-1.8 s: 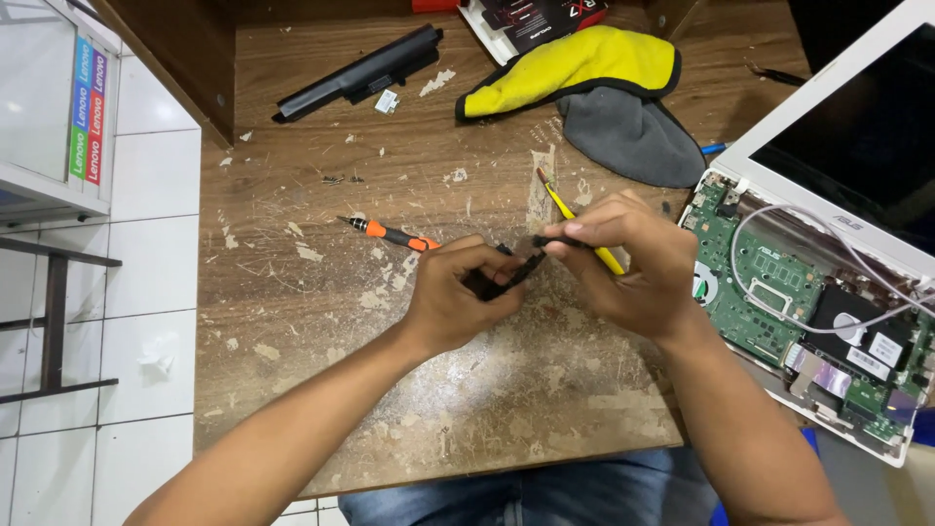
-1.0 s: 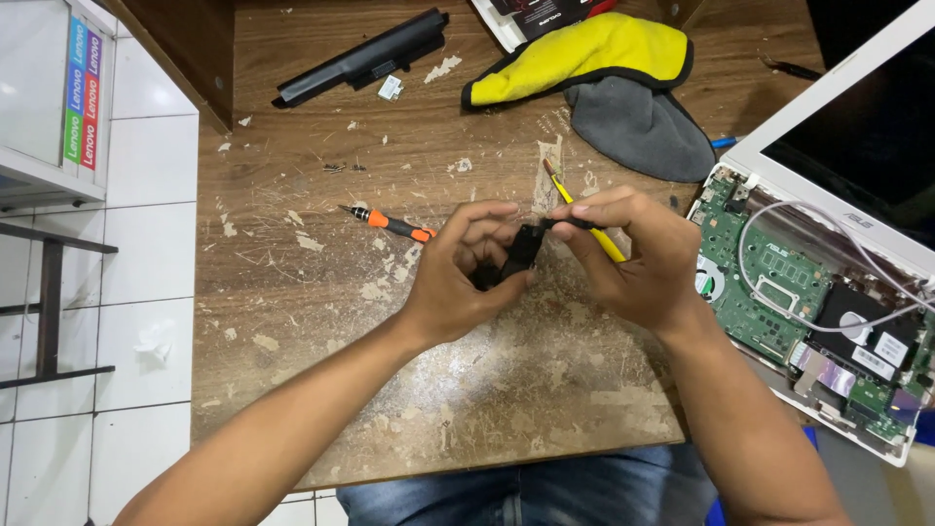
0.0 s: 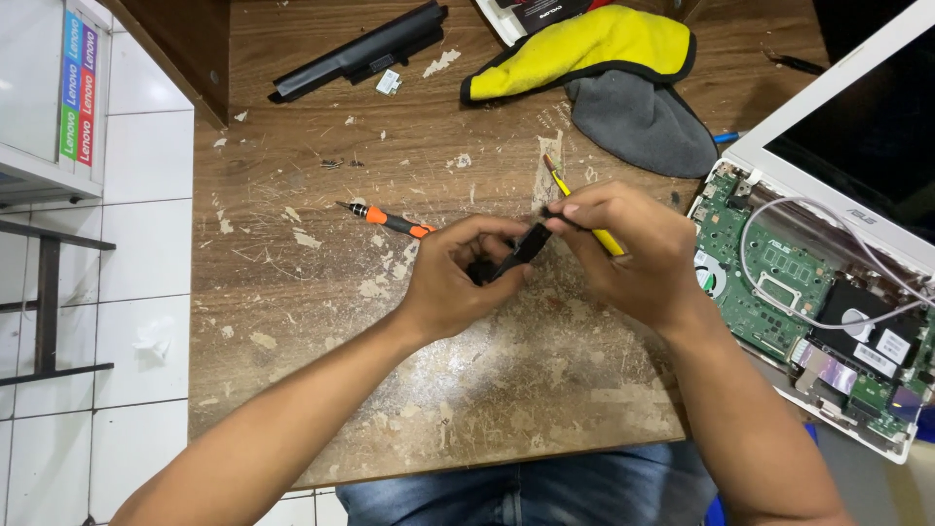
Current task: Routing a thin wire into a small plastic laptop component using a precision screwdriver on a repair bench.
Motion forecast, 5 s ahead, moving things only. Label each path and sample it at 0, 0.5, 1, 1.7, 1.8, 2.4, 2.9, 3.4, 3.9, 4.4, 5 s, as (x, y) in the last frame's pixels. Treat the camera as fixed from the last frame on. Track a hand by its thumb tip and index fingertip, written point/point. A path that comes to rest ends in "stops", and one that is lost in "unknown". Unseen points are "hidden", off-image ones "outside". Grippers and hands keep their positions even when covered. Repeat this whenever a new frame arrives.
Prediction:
black wired laptop speaker assembly: (517, 254) (507, 253) (513, 249) (513, 276) (513, 276) (506, 265) (509, 254) (514, 259) (514, 243) (517, 233) (516, 242)
small black brush tool: (567, 218) (579, 220) (598, 225) (583, 257) (583, 259) (572, 273) (583, 248) (579, 249) (569, 236) (566, 227) (570, 218)
left hand: (531, 273)/(527, 232) (531, 256)/(525, 240) (516, 254)/(514, 243) (514, 281)/(529, 284) (514, 280)/(528, 286) (514, 263)/(525, 278) (517, 262)/(518, 274) (510, 263)/(510, 270) (505, 249)/(515, 253) (516, 258)/(521, 214) (525, 251)/(518, 203)
right hand: (552, 217)/(560, 221) (562, 216)/(573, 214) (582, 218)/(596, 207) (563, 261)/(573, 250) (563, 263)/(573, 251) (547, 275)/(554, 270) (561, 254)/(565, 249) (553, 246)/(563, 243) (546, 239)/(555, 234) (541, 234)/(552, 224) (549, 223)/(569, 214)

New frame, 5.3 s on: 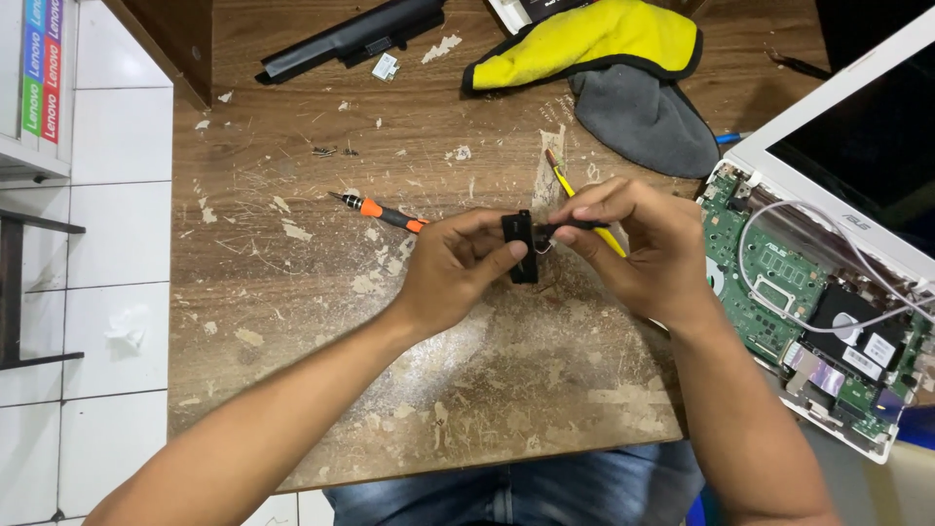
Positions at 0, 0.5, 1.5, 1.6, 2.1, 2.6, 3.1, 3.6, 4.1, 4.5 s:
small black brush tool: (577, 225) (582, 216) (583, 243) (577, 229) (578, 242) (570, 238) (576, 232) (611, 199) (574, 230) (574, 228)
left hand: (527, 245)/(531, 219) (527, 244)/(530, 223) (527, 260)/(514, 239) (529, 260)/(514, 240) (529, 259)/(513, 237) (521, 242)/(523, 225) (516, 236)/(534, 216) (517, 237)/(534, 213) (522, 243)/(525, 215) (520, 242)/(519, 212)
right hand: (551, 231)/(570, 222) (557, 217)/(582, 216) (558, 234)/(574, 242) (554, 226)/(571, 235) (549, 243)/(566, 247) (547, 237)/(560, 242) (551, 228)/(565, 234) (590, 196)/(617, 199) (548, 228)/(563, 222) (550, 223)/(563, 226)

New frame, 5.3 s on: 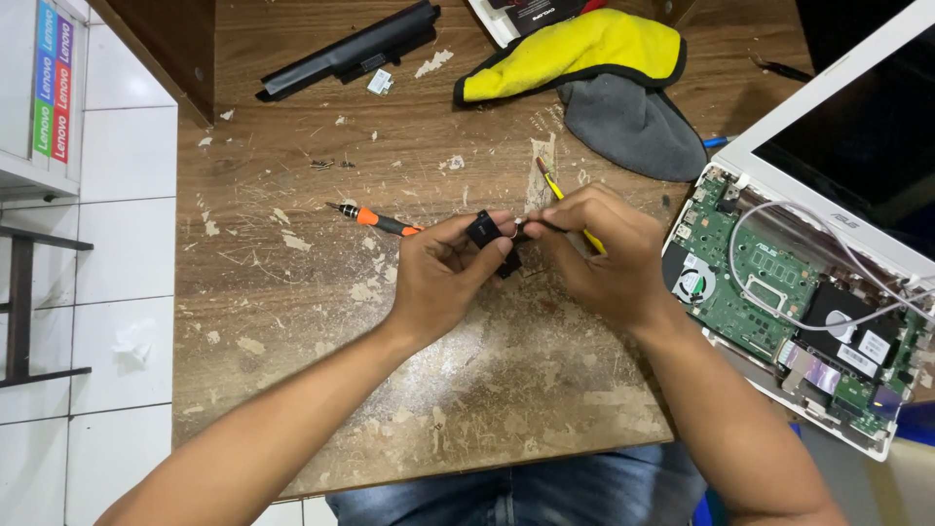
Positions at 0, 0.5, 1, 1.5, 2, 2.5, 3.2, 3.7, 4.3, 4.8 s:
black wired laptop speaker assembly: (494, 244) (496, 246) (497, 249) (499, 242) (497, 241) (498, 242) (511, 268) (513, 267) (511, 265) (506, 256)
small black brush tool: (551, 226) (562, 218) (557, 226) (549, 228) (552, 233) (543, 250) (550, 231) (557, 236) (555, 229) (575, 229)
left hand: (511, 244)/(509, 214) (512, 249)/(510, 219) (511, 250)/(509, 221) (503, 238)/(510, 207) (493, 230)/(508, 206) (491, 232)/(512, 203) (508, 270)/(528, 244) (508, 267)/(526, 237) (510, 265)/(530, 229) (506, 250)/(525, 214)
right hand: (528, 224)/(543, 226) (536, 216)/(553, 219) (531, 225)/(543, 226) (538, 225)/(539, 230) (532, 231)/(542, 235) (523, 249)/(530, 249) (533, 230)/(541, 235) (539, 240)/(544, 248) (536, 231)/(543, 235) (544, 232)/(562, 230)

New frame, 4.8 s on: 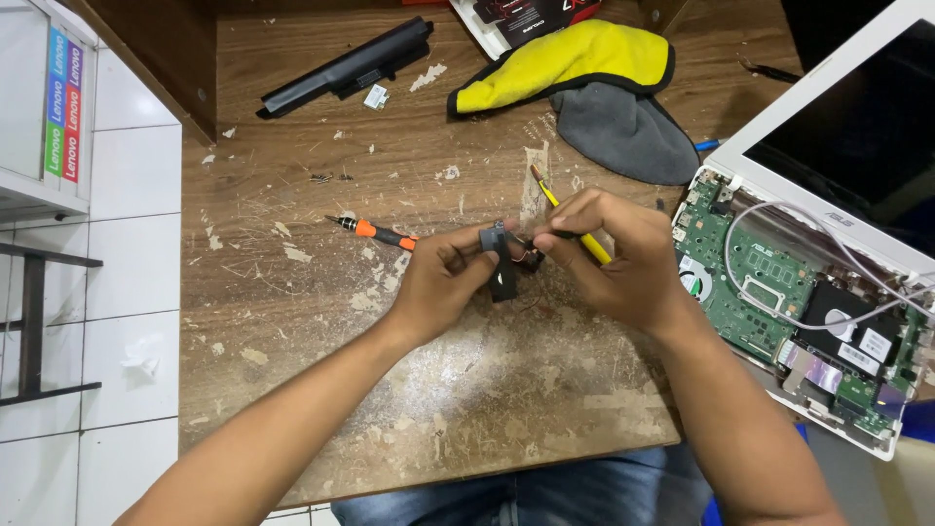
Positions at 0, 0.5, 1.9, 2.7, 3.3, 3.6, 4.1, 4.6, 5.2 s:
black wired laptop speaker assembly: (500, 263) (498, 260) (505, 244) (509, 265) (510, 267) (518, 262) (508, 257) (508, 259) (510, 266)
small black brush tool: (564, 235) (563, 227) (552, 229) (547, 258) (550, 282) (556, 266) (564, 221) (535, 255) (536, 246)
left hand: (500, 257)/(518, 222) (497, 257)/(515, 221) (504, 262)/(514, 242) (508, 287)/(544, 297) (509, 278)/(547, 298) (485, 261)/(485, 241) (517, 285)/(506, 238) (515, 290)/(506, 257) (516, 296)/(510, 265)
right hand: (534, 238)/(551, 237) (538, 228)/(552, 235) (534, 228)/(534, 214) (539, 252)/(526, 244) (530, 278)/(518, 267) (540, 261)/(526, 251) (537, 238)/(543, 219) (509, 257)/(512, 256) (518, 246)/(511, 243)

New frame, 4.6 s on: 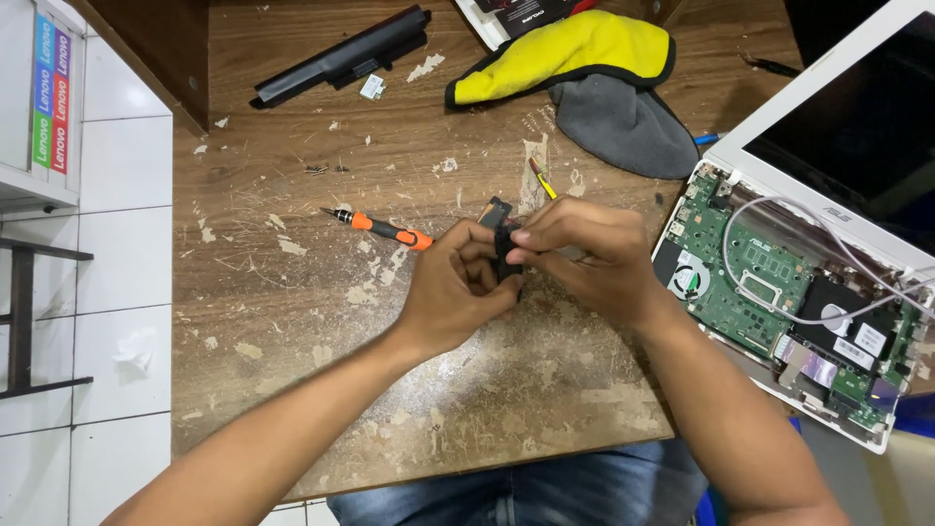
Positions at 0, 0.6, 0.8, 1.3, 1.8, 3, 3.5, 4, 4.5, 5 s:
small black brush tool: (536, 247) (537, 238) (554, 225) (548, 234) (553, 224) (565, 218) (559, 225) (550, 246) stops
left hand: (514, 283)/(505, 249) (515, 289)/(509, 257) (523, 296)/(515, 261) (521, 299)/(514, 268) (516, 277)/(507, 239) (521, 275)/(531, 229) (515, 270)/(527, 223) (508, 260)/(514, 221) (517, 269)/(521, 233) (515, 264)/(510, 237)
right hand: (509, 249)/(512, 248) (519, 238)/(511, 234) (535, 228)/(533, 226) (530, 232)/(524, 236) (542, 223)/(533, 228) (548, 218)/(552, 215) (544, 226)/(547, 230) (531, 249)/(527, 252) stops

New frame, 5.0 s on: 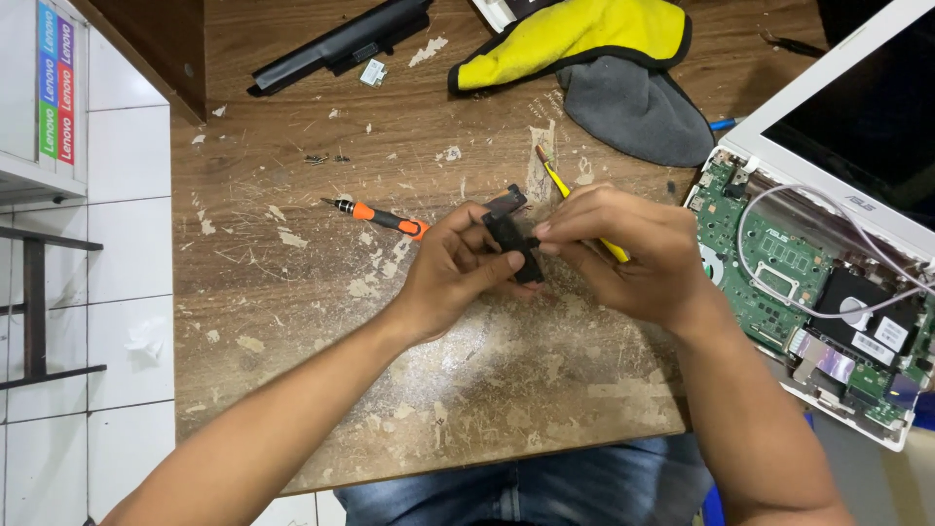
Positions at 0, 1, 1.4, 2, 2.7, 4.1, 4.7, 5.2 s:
black wired laptop speaker assembly: (511, 245) (500, 233) (500, 234) (496, 233) (492, 230) (515, 247) (516, 238) (515, 239)
small black brush tool: (555, 241) (567, 232) (563, 249) (550, 255) (553, 253) (555, 238) (538, 262) (555, 224)
left hand: (520, 259)/(515, 230) (508, 241)/(494, 229) (511, 242)/(496, 232) (513, 243)/(504, 234) (507, 236)/(499, 228) (518, 269)/(507, 247) (514, 268)/(516, 243) (511, 259)/(517, 232)
right hand: (538, 241)/(537, 244) (550, 231)/(545, 237) (545, 251)/(534, 254) (535, 253)/(522, 258) (540, 252)/(530, 257) (536, 230)/(527, 242) (522, 253)/(511, 264) (541, 225)/(533, 235)

